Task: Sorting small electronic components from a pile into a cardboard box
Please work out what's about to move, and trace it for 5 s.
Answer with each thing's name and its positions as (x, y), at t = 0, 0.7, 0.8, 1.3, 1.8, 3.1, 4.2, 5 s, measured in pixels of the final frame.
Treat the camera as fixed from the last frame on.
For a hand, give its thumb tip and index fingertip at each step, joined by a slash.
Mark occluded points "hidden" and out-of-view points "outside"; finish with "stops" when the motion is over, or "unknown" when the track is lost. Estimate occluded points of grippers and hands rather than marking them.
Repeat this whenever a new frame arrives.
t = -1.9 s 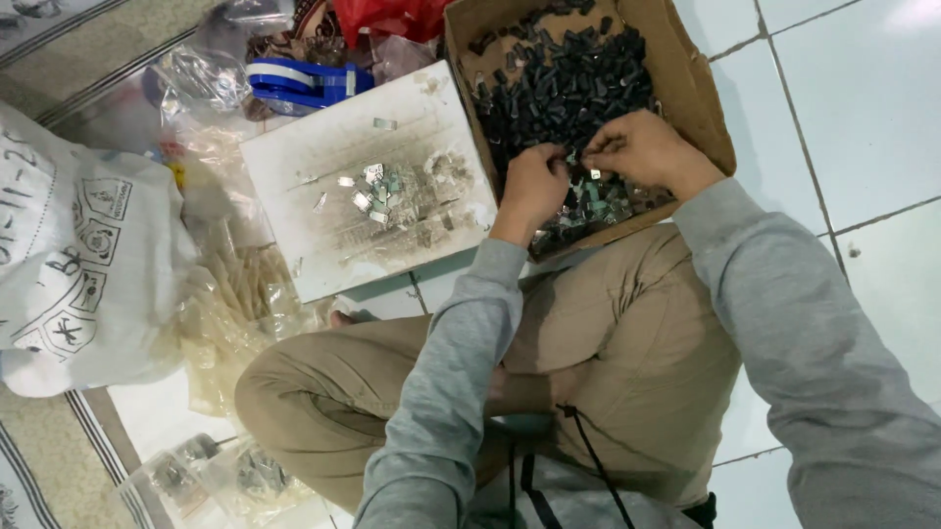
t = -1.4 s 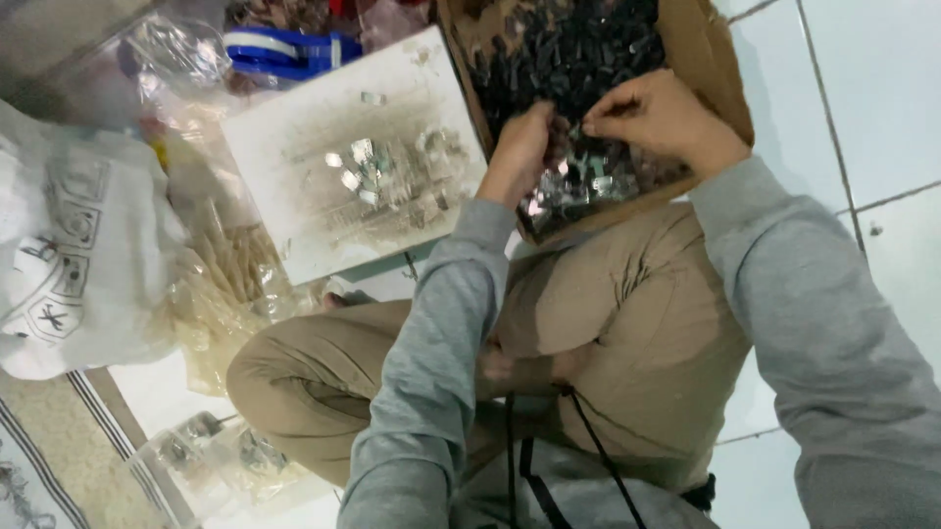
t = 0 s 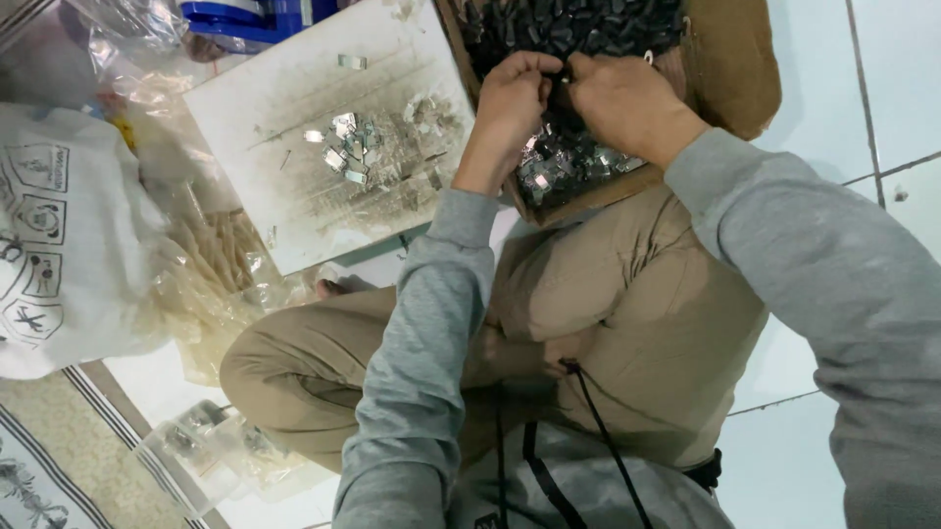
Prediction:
handful of small silver metal clips: hidden hidden hidden (553, 105) hidden (575, 119) (546, 104) (539, 95)
left hand: (535, 82)/(560, 69) (532, 66)/(551, 58) (529, 58)/(551, 54) (539, 55)/(553, 79) (571, 137)/(582, 141) (566, 77)/(586, 87) (539, 56)/(562, 67) (527, 59)/(555, 64)
right hand: (595, 103)/(584, 97) (584, 103)/(580, 100) (587, 101)/(579, 95) (591, 82)/(599, 79) (630, 142)/(610, 112) (596, 94)/(586, 92) (597, 100)/(596, 102) (602, 96)/(597, 93)

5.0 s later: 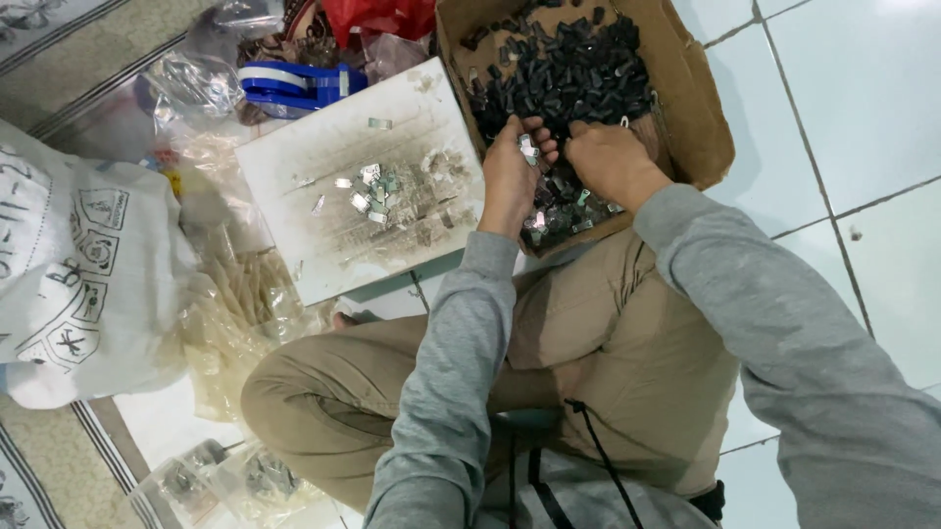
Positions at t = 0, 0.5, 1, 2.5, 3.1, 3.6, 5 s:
handful of small silver metal clips: (528, 147) (539, 144) (556, 145) (367, 189) hidden hidden hidden
left hand: (517, 118)/(541, 122) (539, 120)/(552, 122) (542, 115)/(567, 109) (357, 203)/(340, 167) (527, 160)/(529, 162) (524, 150)/(527, 161) (521, 122)/(542, 118)
right hand: (581, 148)/(577, 146) (587, 159)/(586, 159) (566, 140)/(562, 126) (434, 166)/(407, 148) (573, 173)/(570, 164) (572, 169)/(564, 156) (549, 225)/(523, 217)

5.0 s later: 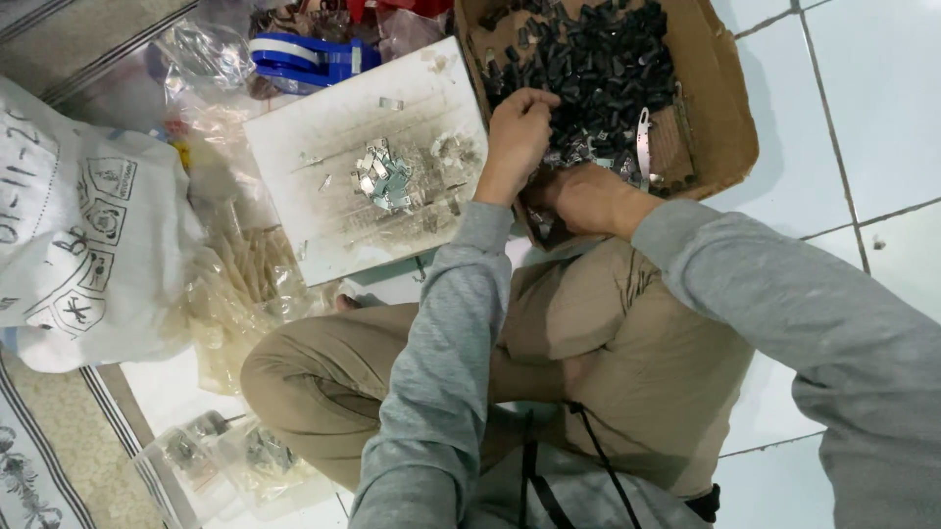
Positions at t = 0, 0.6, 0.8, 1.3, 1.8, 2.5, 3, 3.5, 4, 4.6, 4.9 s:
handful of small silver metal clips: hidden (553, 119) (559, 124) (566, 133) (577, 139) (564, 142) hidden hidden hidden hidden (575, 148)
left hand: (538, 107)/(560, 105) (545, 102)/(565, 100) (552, 105)/(572, 106) (563, 129)/(577, 114) (585, 122)/(583, 108) (571, 149)/(578, 112) (544, 81)/(539, 111) (568, 157)/(574, 168) (567, 160)/(572, 148) (574, 161)/(566, 165) (586, 145)/(593, 148)
right hand: (562, 215)/(536, 206) (597, 167)/(586, 151) (590, 129)/(592, 124) (600, 117)/(592, 109) (593, 130)/(587, 113) (604, 124)/(600, 112) (605, 136)/(609, 123) (611, 133)/(614, 138) (605, 112)/(602, 110) (615, 143)/(618, 139) (605, 136)/(604, 125)

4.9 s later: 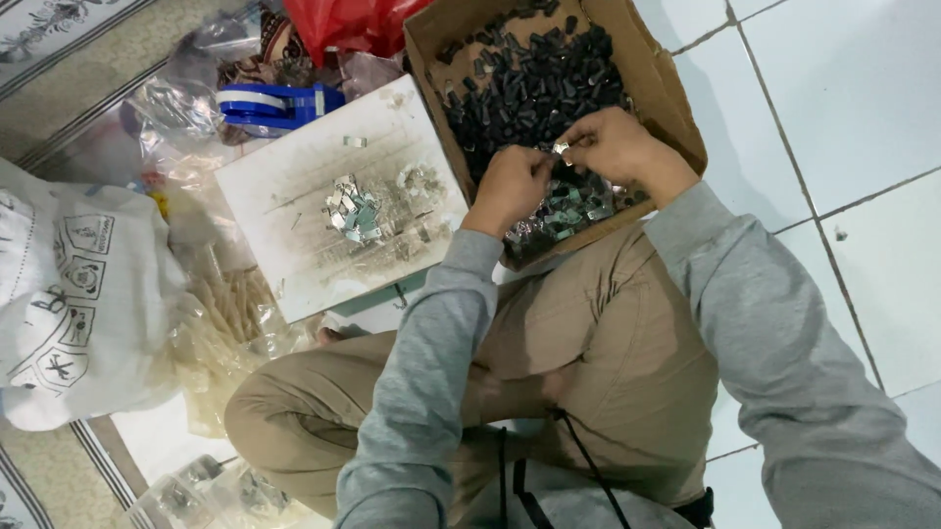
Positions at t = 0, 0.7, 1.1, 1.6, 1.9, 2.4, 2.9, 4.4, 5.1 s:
left hand: (548, 167)/(556, 169) (512, 128)/(525, 135) (355, 174)/(374, 164) (338, 245)/(301, 193) (372, 237)/(325, 192) (532, 214)/(536, 203) (547, 193)/(549, 196) (540, 197)/(547, 192) (543, 201)/(548, 207)
right hand: (565, 157)/(564, 146) (520, 155)/(509, 145) (375, 196)/(359, 186) (380, 189)/(361, 171) (372, 216)/(343, 194) (602, 181)/(615, 170) (586, 191)/(593, 186) (581, 199)/(580, 193) (586, 177)/(584, 165)

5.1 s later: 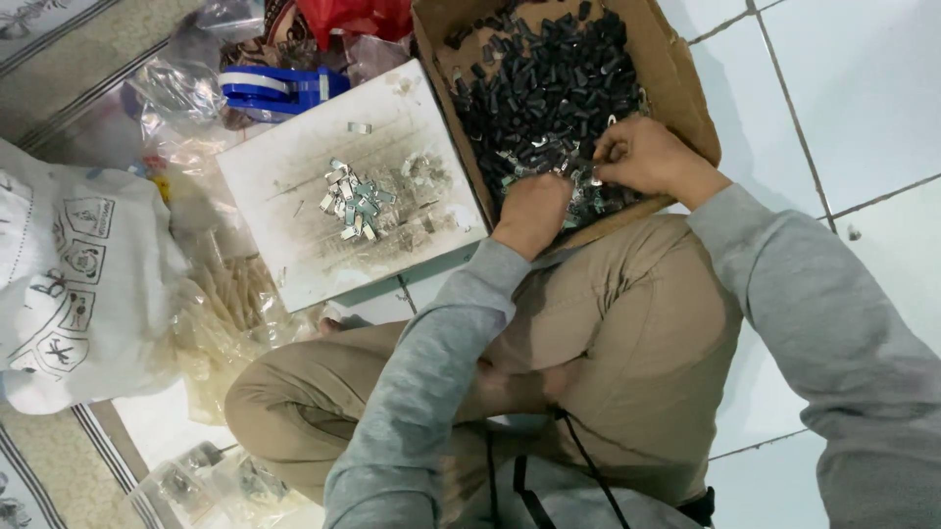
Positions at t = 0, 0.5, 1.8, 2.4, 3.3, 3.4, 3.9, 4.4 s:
left hand: (552, 194)/(557, 200) (559, 184)/(563, 184) (368, 222)/(332, 174) (486, 215)/(488, 218) (539, 183)/(547, 183) (537, 182)/(546, 181) (533, 165)/(539, 176) (533, 157)/(540, 159)
right hand: (596, 171)/(594, 158) (595, 140)/(582, 161) (378, 181)/(353, 160) (587, 172)/(588, 155) (580, 184)/(577, 176) (578, 186)/(579, 174) (578, 188)/(575, 197) (560, 181)/(566, 175)

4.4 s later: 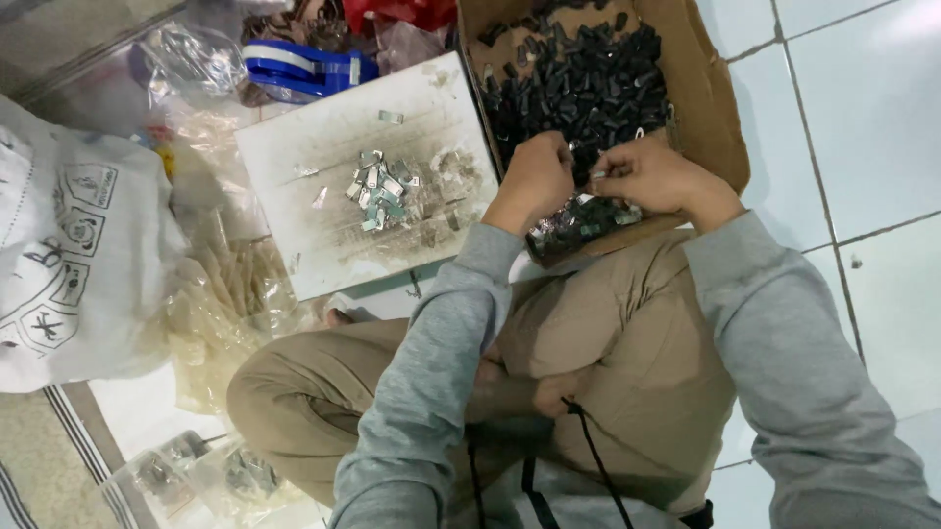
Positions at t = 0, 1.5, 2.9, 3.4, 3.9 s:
left hand: (564, 163)/(570, 165) (379, 192)/(370, 171) (250, 319)/(232, 305) (271, 338)/(265, 321) (235, 336)/(227, 323)
right hand: (593, 189)/(596, 184) (400, 187)/(391, 171) (413, 240)/(407, 177) (413, 234)/(403, 173) (405, 246)/(401, 185)

